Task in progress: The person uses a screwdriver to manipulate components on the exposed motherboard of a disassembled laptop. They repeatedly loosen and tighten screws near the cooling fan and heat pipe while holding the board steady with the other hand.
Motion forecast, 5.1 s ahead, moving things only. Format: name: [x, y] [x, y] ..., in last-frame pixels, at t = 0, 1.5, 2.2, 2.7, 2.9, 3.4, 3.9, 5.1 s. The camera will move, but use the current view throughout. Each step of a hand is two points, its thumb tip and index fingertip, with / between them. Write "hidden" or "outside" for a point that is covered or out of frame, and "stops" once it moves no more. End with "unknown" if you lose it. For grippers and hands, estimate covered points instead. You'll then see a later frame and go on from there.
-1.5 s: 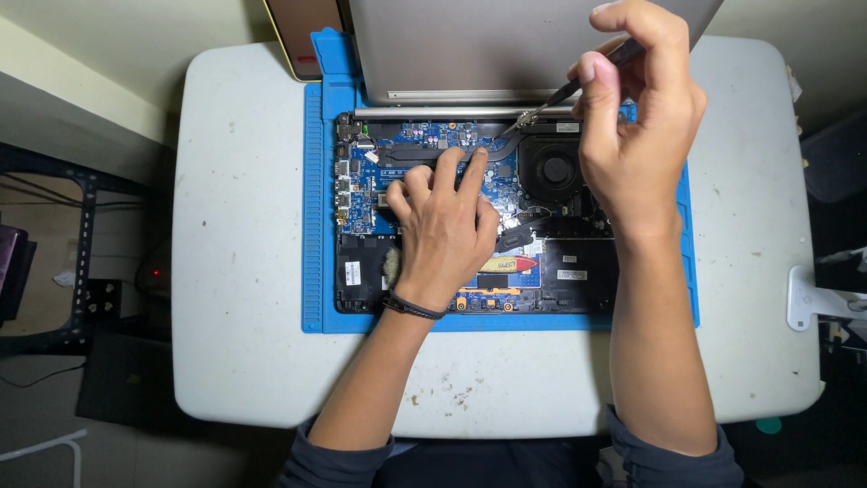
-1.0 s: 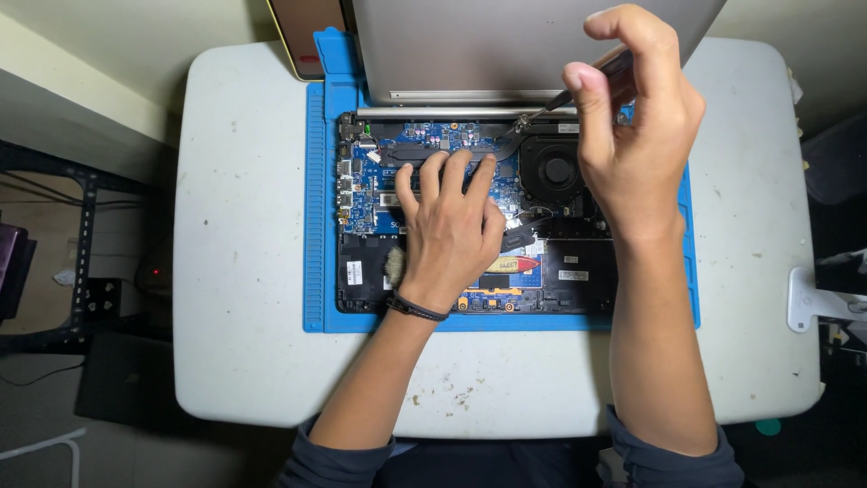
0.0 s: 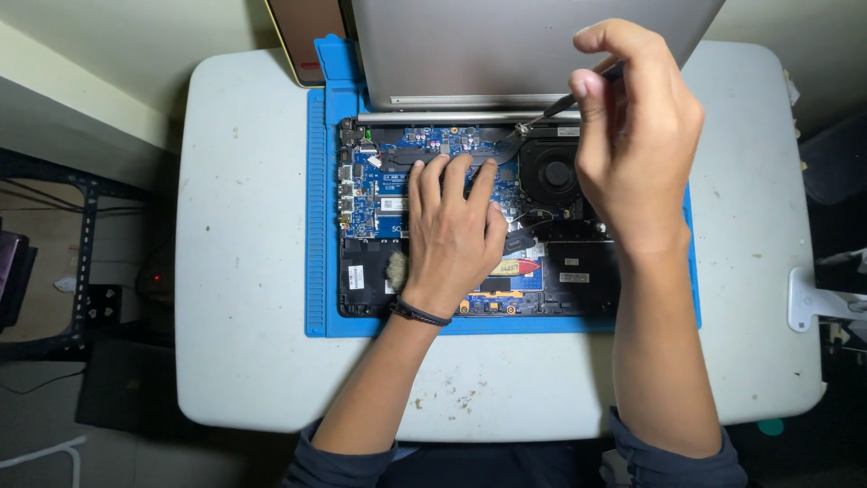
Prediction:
black screwdriver with blue cap: [562, 104] [567, 107] [563, 112] [563, 110] [563, 112] [565, 111] [570, 107] [582, 108]
left hand: [491, 205]/[491, 165] [496, 205]/[492, 166] [494, 204]/[479, 151] [494, 204]/[479, 149] [493, 205]/[480, 152] [496, 206]/[482, 156] [499, 206]/[485, 158] [497, 201]/[488, 160]
right hand: [592, 64]/[587, 49] [590, 71]/[599, 61] [588, 74]/[600, 64] [584, 76]/[604, 56] [591, 80]/[592, 55] [583, 76]/[600, 63] [597, 77]/[601, 37] [610, 75]/[630, 66]

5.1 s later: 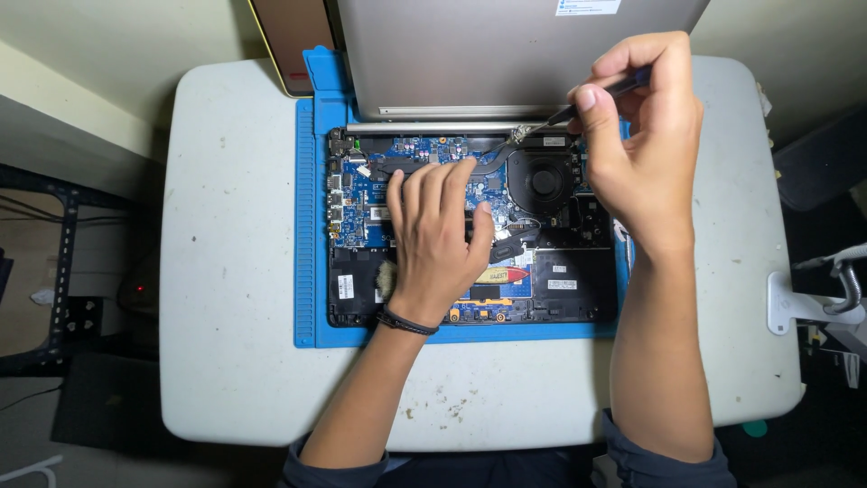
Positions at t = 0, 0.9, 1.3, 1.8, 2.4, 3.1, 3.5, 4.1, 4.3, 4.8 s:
black screwdriver with blue cap: [562, 115] [562, 148] [559, 156] [551, 154] [558, 150] [558, 149] [557, 150] [564, 148] [571, 142] [608, 111]
left hand: [482, 206]/[474, 165] [490, 197]/[484, 190] [497, 203]/[488, 200] [476, 198]/[479, 210] [483, 204]/[482, 203] [497, 212]/[486, 203] [502, 213]/[486, 208] [499, 198]/[501, 201] [492, 195]/[490, 195] [440, 178]/[443, 163]
right hand: [588, 84]/[607, 75] [589, 117]/[626, 104] [590, 124]/[622, 115] [573, 135]/[602, 131] [578, 112]/[608, 99] [577, 100]/[612, 76] [573, 98]/[611, 76] [584, 88]/[624, 81] [591, 84]/[632, 75] [676, 44]/[732, 50]

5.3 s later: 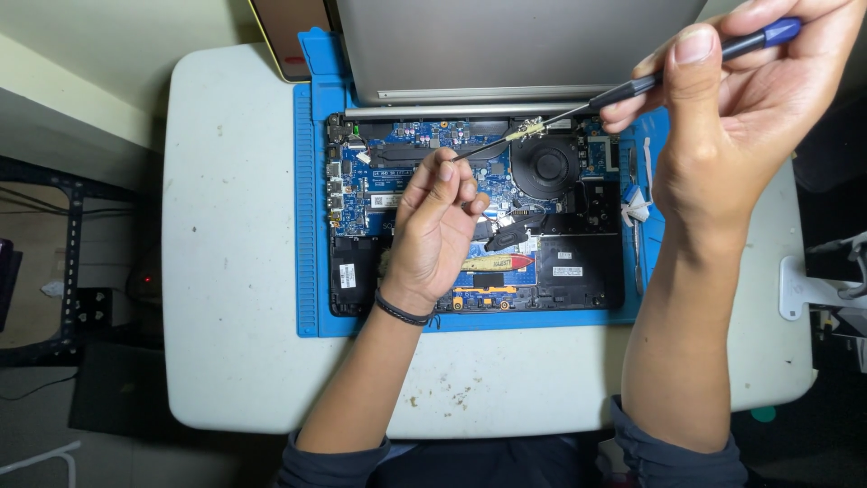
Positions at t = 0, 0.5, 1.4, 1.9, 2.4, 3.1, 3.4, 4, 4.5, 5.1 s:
black screwdriver with blue cap: [616, 94] [627, 94] [528, 121] [521, 127] [503, 137] [498, 143] [507, 129] [507, 132] [517, 120] [514, 122]
left hand: [453, 173]/[452, 159] [469, 183]/[464, 151] [432, 182]/[446, 162] [433, 183]/[447, 162] [424, 173]/[452, 158] [410, 168]/[441, 157] [411, 169]/[442, 158] [414, 179]/[444, 150] [413, 181]/[459, 140] [423, 181]/[470, 142]
right hand: [691, 22]/[743, 33] [699, 26]/[766, 26] [541, 83]/[571, 82] [532, 90]/[560, 90] [503, 112]/[531, 99] [517, 111]/[511, 116] [533, 97]/[524, 63] [510, 98]/[545, 92] [549, 79]/[548, 35] [541, 82]/[532, 61]

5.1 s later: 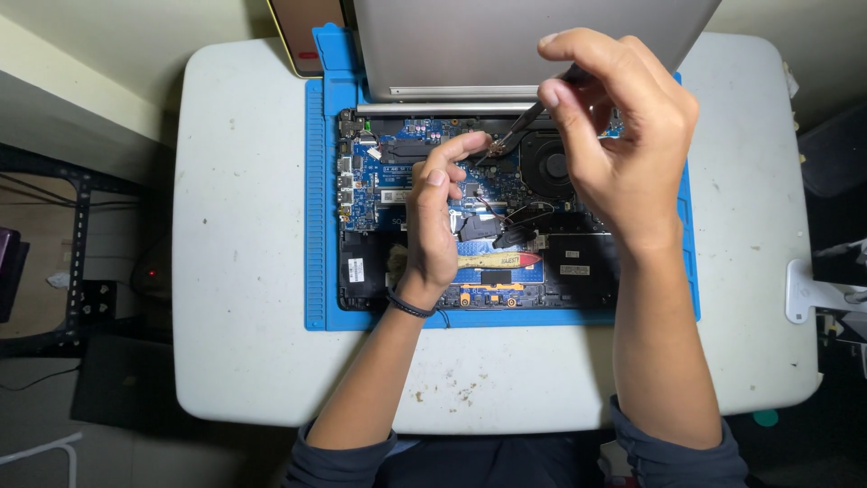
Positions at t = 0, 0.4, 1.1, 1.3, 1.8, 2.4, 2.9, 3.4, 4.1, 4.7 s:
black screwdriver with blue cap: [527, 118] [529, 123] [537, 117] [534, 120] [542, 114] [540, 117] stops
right hand: [555, 78]/[547, 57] [549, 76]/[549, 75] [564, 75]/[562, 56] [558, 76]/[555, 78] [583, 72]/[564, 60] [567, 73]/[568, 79] [568, 73]/[574, 83] [573, 76]/[566, 68] [563, 81]/[567, 90] [565, 85]/[579, 86]

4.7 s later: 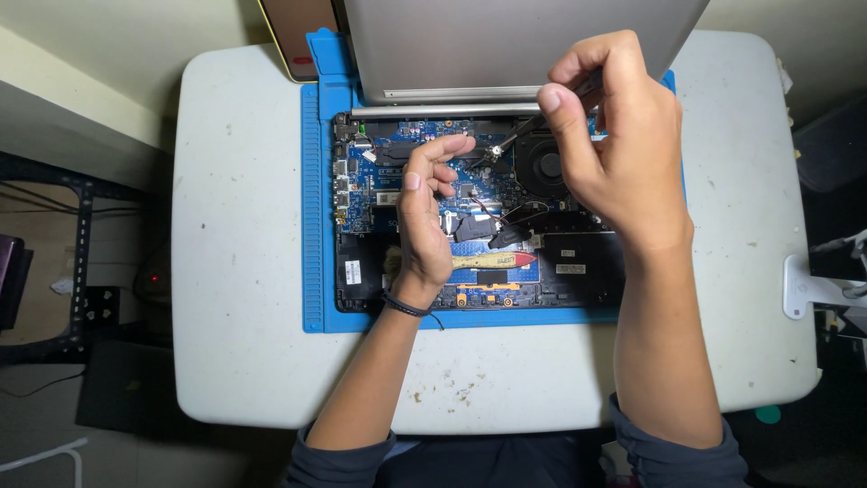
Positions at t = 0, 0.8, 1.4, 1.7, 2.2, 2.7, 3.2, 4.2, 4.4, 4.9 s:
black screwdriver with blue cap: [532, 123] [525, 127] [553, 120] [553, 122] [555, 123] [562, 115] [564, 116] [551, 121] [552, 120] [579, 95]
left hand: [413, 177]/[464, 142] [418, 180]/[469, 142] [473, 179]/[471, 151] [480, 178]/[478, 156] [483, 173]/[481, 160] [488, 178]/[482, 159] [489, 179]/[483, 160] [472, 176]/[478, 175] [463, 171]/[471, 171] [422, 153]/[428, 146]
right hand: [554, 85]/[567, 85] [541, 96]/[541, 73] [581, 76]/[610, 63] [577, 80]/[604, 65] [577, 82]/[600, 66] [586, 62]/[614, 46] [585, 64]/[612, 39] [568, 70]/[600, 50] [568, 68]/[600, 48] [646, 30]/[688, 29]

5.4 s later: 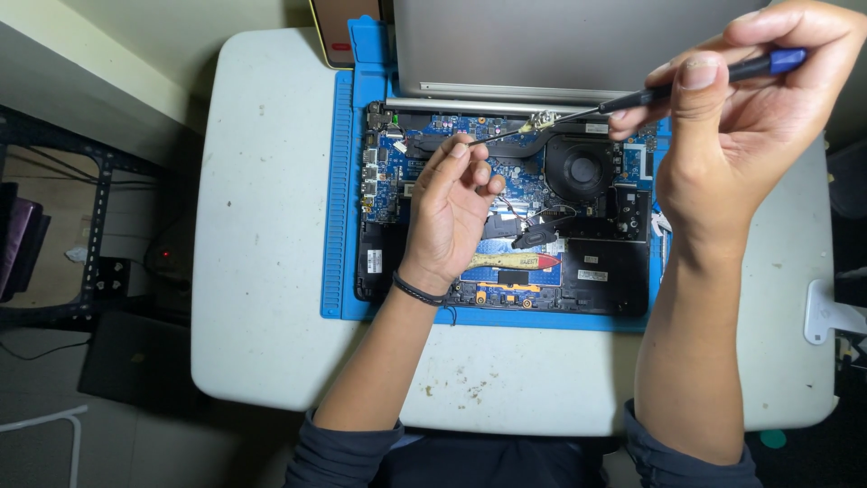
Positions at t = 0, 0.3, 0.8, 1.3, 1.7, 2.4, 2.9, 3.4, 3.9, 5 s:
black screwdriver with blue cap: [630, 100] [642, 102] [561, 119] [524, 133] [519, 135] [504, 131] [502, 121] [511, 124] [513, 130] [517, 129]
left hand: [463, 152]/[470, 140] [467, 155]/[482, 140] [429, 165]/[452, 145] [428, 177]/[457, 154] [431, 177]/[463, 157] [428, 182]/[463, 152] [424, 176]/[459, 154] [428, 177]/[465, 159] [431, 178]/[467, 160] [430, 184]/[459, 159]
right hand: [701, 46]/[753, 40] [716, 53]/[766, 46] [595, 82]/[627, 76] [546, 103]/[570, 98] [537, 109]/[557, 104] [524, 114]/[511, 64] [528, 93]/[520, 21] [551, 88]/[537, 50] [548, 91]/[541, 63] [553, 92]/[548, 60]

